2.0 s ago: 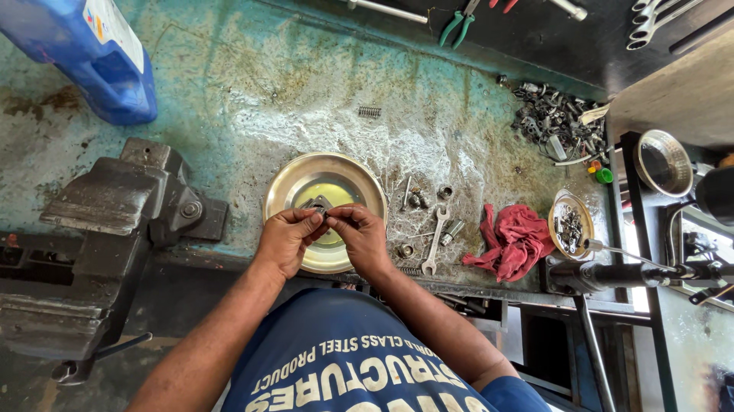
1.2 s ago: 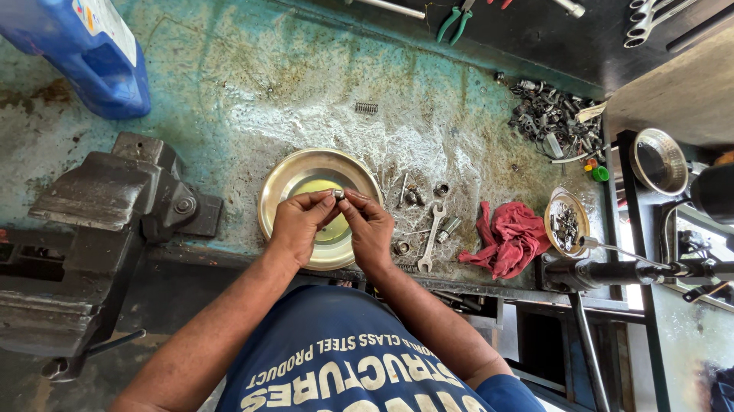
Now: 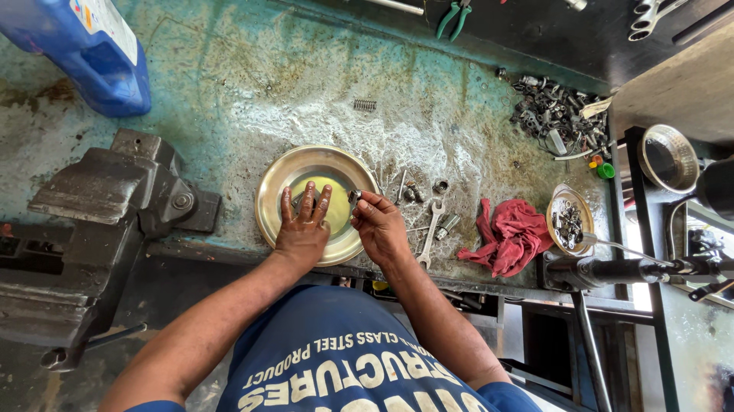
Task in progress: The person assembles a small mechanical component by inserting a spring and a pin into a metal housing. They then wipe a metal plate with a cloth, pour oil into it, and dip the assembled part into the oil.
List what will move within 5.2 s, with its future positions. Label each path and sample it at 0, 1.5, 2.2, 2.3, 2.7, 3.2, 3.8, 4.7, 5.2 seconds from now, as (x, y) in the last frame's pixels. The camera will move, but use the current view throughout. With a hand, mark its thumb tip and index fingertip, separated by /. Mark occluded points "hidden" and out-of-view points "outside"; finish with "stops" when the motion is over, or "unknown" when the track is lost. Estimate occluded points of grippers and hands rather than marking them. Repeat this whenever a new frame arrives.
small cylindrical metal roller tappet: (354, 197) (336, 192) (321, 186) (317, 186) (316, 193) (317, 197) (315, 202) (316, 204) hidden
left hand: (318, 229)/(315, 232) (333, 196)/(330, 188) (316, 192)/(315, 186) (313, 191)/(312, 186) (313, 196)/(312, 188) (314, 195)/(315, 188) (311, 202)/(311, 197) (303, 207)/(309, 202) (299, 218)/(316, 197)
right hand: (362, 198)/(360, 190) (342, 196)/(341, 188) (323, 188)/(321, 179) (322, 187)/(320, 178) (318, 195)/(319, 190) (318, 201)/(321, 198) (319, 198)/(319, 194) (322, 206)/(323, 199) (336, 231)/(335, 208)

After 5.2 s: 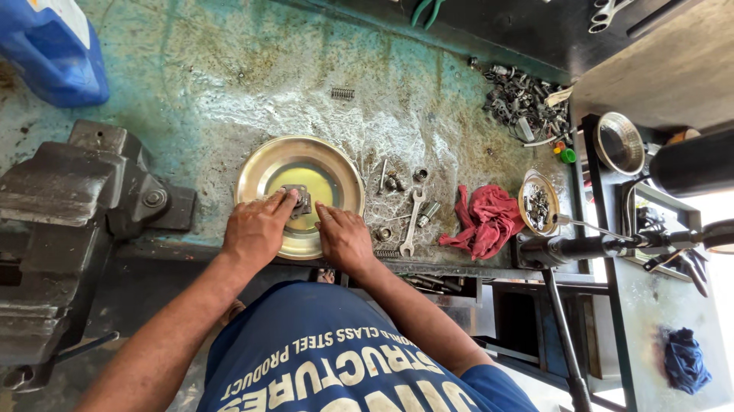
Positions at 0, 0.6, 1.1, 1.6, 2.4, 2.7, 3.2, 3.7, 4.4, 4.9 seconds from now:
dark metal pump housing: (296, 201) (296, 204) (293, 205) (294, 204) (287, 200) (288, 203) (293, 207) (296, 212) stops
small thin metal pin: hidden hidden hidden hidden (319, 179) (323, 174) (313, 188) (308, 194) hidden hidden
left hand: (280, 211)/(296, 189) (296, 226)/(297, 181) (286, 221)/(293, 180) (303, 215)/(298, 179) (281, 189)/(291, 174) (281, 177)/(298, 172) (286, 178)/(301, 177) (287, 179)/(311, 187) (294, 178)/(311, 195) (294, 179)/(316, 185)
right hand: (319, 222)/(317, 199) (384, 223)/(384, 215) (377, 201)/(381, 197) (367, 175)/(371, 177) (319, 176)/(318, 173) (325, 180)/(325, 171) (317, 191)/(314, 182) (317, 203)/(310, 192) (321, 209)/(314, 202) (324, 207)/(318, 199)

